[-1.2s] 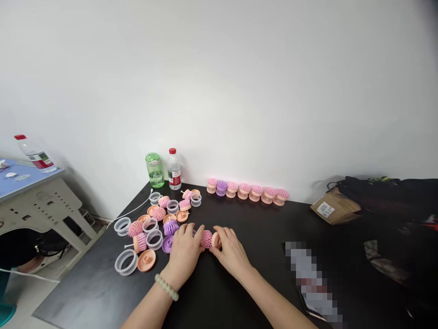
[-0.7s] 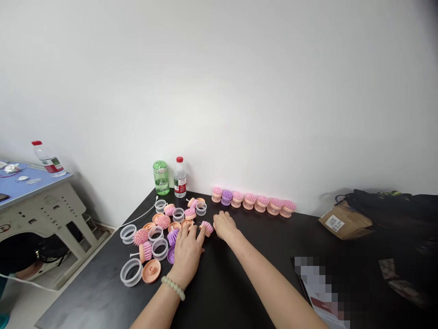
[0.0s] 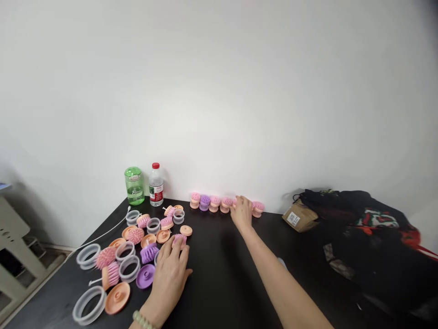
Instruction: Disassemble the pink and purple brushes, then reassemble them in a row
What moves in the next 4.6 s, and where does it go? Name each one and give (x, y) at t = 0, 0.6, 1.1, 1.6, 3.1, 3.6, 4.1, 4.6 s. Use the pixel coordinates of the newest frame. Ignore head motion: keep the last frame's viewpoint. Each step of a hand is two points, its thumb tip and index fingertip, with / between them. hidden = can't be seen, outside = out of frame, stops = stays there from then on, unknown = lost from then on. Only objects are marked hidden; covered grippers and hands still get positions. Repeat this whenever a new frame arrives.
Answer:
pink bristle brush head: (258, 207) (258, 217) (255, 225) (221, 277) (227, 282) (227, 283) (226, 295) (231, 273)
clear plastic brush ring: hidden hidden hidden (208, 270) (212, 284) (213, 284) (209, 293) (205, 283)
peach round lid: (257, 214) hidden hidden hidden hidden hidden (201, 292) (205, 302)
left hand: (181, 264)/(187, 245) (184, 263)/(191, 248) (192, 270)/(199, 253) (210, 284)/(210, 254) (219, 292)/(217, 276) (217, 291)/(216, 281) (217, 313)/(212, 280) (200, 290)/(210, 268)
right hand: (230, 205)/(233, 198) (257, 217)/(260, 212) (250, 223)/(253, 217) (219, 269)/(214, 258) (219, 295)/(216, 269) (220, 297)/(217, 265) (218, 308)/(216, 289) (228, 283)/(227, 266)

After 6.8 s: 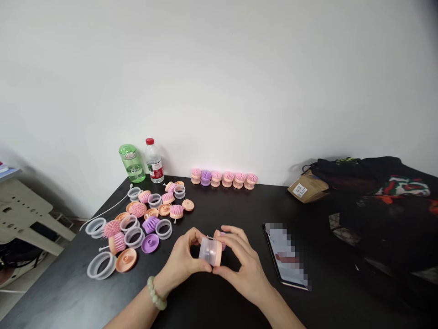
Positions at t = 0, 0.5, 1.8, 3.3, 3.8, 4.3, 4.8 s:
clear plastic brush ring: (207, 251) (193, 234) hidden (169, 240) stops
peach round lid: (218, 253) (242, 239) (195, 220) stops
pink bristle brush head: (251, 178) (251, 178) (251, 178) (213, 240) (222, 247) stops
clear plastic brush ring: hidden hidden hidden (203, 242) (209, 251) stops
peach round lid: (249, 186) (249, 186) (249, 186) hidden (201, 258) (203, 256) (203, 254)
left hand: (217, 269)/(206, 247) (193, 241)/(200, 224) (182, 232)/(180, 211) (208, 250)/(206, 235) (210, 255)/(209, 246) stops
right hand: (212, 265)/(215, 241) (243, 246)/(235, 230) (199, 230)/(194, 210) (211, 245)/(211, 227) (214, 252)/(216, 241) (216, 261)/(218, 235) (219, 258)/(220, 231)

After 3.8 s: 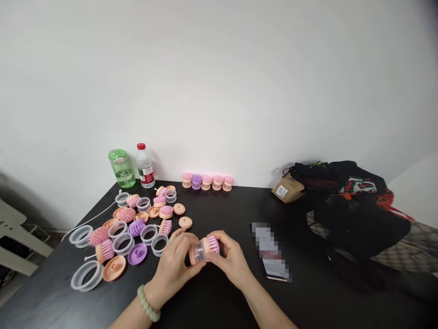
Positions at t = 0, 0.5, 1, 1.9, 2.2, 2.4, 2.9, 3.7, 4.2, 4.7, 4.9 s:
pink bristle brush head: (211, 245) (214, 247) (214, 246) (213, 247) (214, 249) (215, 255) (229, 239) (210, 245) stops
clear plastic brush ring: (200, 251) (201, 252) (201, 250) (200, 249) (202, 251) (202, 257) (194, 239) (197, 247) (195, 249) (197, 252) (182, 240)
peach round lid: (192, 255) (193, 254) (193, 253) (192, 251) (193, 252) (192, 257) (195, 252) (205, 249) (205, 257) (207, 257) (209, 251)
left hand: (201, 256)/(200, 247) (204, 258)/(200, 246) (203, 257)/(199, 244) (203, 257)/(199, 246) (205, 260)/(200, 248) (205, 260)/(200, 253) (192, 247)/(197, 226) (205, 259)/(201, 237) (205, 257)/(202, 245) (196, 244)/(193, 249) (185, 235)/(185, 235)
right hand: (205, 252)/(206, 241) (207, 260)/(208, 236) (209, 257)/(210, 232) (208, 263)/(208, 234) (209, 261)/(209, 239) (210, 269)/(210, 248) (224, 246)/(224, 229) (202, 262)/(203, 234) (208, 261)/(201, 243) (202, 263)/(204, 244) (210, 256)/(205, 243)

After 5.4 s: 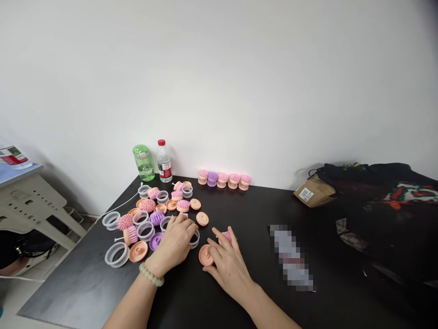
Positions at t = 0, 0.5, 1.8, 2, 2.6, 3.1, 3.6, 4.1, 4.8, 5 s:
peach round lid: (202, 218) (202, 218) (204, 219) (204, 218) (195, 217) stops
pink bristle brush head: (227, 237) (226, 242) (210, 232) (210, 231) (211, 229) (206, 225) stops
clear plastic brush ring: (194, 239) hidden hidden (168, 249) stops
peach round lid: (206, 255) (208, 254) (199, 240) (199, 240) (199, 240) (197, 238) hidden hidden (193, 236) (193, 236)
pink bristle brush head: (245, 180) (245, 180) (245, 180) (245, 180) (245, 180) (245, 180) (245, 180) (244, 183) (225, 247) (227, 251)
left hand: (187, 242)/(199, 230) (207, 278)/(213, 246) (200, 218)/(206, 219) (209, 219)/(209, 213) (194, 232)/(196, 224) (192, 243)/(194, 242) (211, 238)/(220, 239) (201, 234)/(208, 231) (217, 252)/(215, 244) (217, 253)/(215, 253)
right hand: (202, 269)/(204, 254) (227, 256)/(221, 228) (221, 249)/(214, 227) (222, 248)/(216, 226) (217, 234)/(210, 224) (211, 231)/(209, 220) (238, 187)/(242, 181) (240, 180)/(243, 177) (218, 254)/(224, 226) (220, 256)/(221, 239)

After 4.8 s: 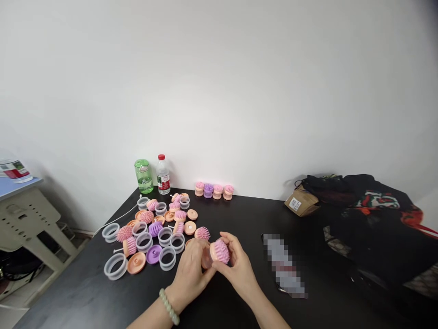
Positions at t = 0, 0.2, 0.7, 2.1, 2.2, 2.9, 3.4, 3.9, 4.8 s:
pink bristle brush head: (220, 251) (222, 255) (223, 256) (226, 262) (226, 270) (224, 252) (215, 241) stops
clear plastic brush ring: (208, 257) (210, 259) (210, 258) (214, 264) (214, 271) (189, 251) (200, 244) (205, 253) (190, 268)
peach round lid: hidden hidden (204, 263) (207, 268) (210, 289) (195, 271) (210, 252) (214, 260) (219, 262)
left hand: (213, 259)/(212, 251) (214, 260)/(212, 260) (213, 264)/(211, 258) (217, 280)/(211, 261) (219, 291)/(211, 264) (183, 281)/(195, 249) (210, 264)/(207, 242) (215, 276)/(209, 251) (186, 274)/(201, 258)
right hand: (215, 262)/(220, 235) (216, 263)/(217, 247) (218, 268)/(221, 239) (221, 282)/(220, 246) (222, 297)/(218, 257) (220, 260)/(219, 245) (220, 259)/(219, 241) (210, 268)/(211, 252) (224, 268)/(224, 268)

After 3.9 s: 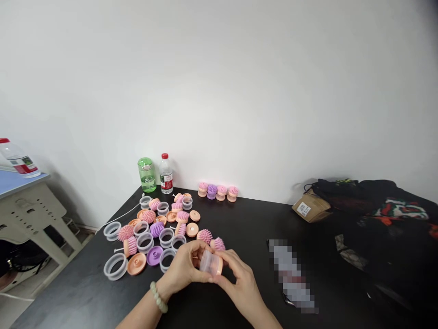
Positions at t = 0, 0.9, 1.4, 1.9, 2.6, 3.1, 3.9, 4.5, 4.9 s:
pink bristle brush head: (205, 237) (205, 237) (201, 223) (202, 220) stops
peach round lid: (193, 248) (193, 248) (195, 235) (194, 233) stops
pink bristle brush head: (218, 244) (218, 244) (218, 244) (210, 230) stops
clear plastic brush ring: (207, 262) (191, 276) (190, 263) (189, 252) stops
peach round lid: (217, 266) (220, 268) (210, 257) (206, 246) stops
pink brush with clear body and peach lid: (232, 194) (232, 194) (232, 194) (232, 194) (232, 194) (231, 192) (233, 255) (229, 260) (227, 260)
left hand: (218, 284)/(212, 256) (187, 278)/(203, 263) (185, 260)/(204, 241) (198, 224)/(202, 224) (227, 260)/(228, 251) (209, 242)/(207, 252) (225, 261)/(225, 250) (225, 269)/(220, 256) (221, 268)/(220, 259)
right hand: (212, 275)/(214, 257) (227, 274)/(227, 274) (216, 265)/(216, 261) (215, 240)/(208, 223) (225, 213)/(224, 205) (229, 192)/(232, 189) (233, 259)/(232, 237) (225, 278)/(226, 242) (226, 276)/(228, 240)

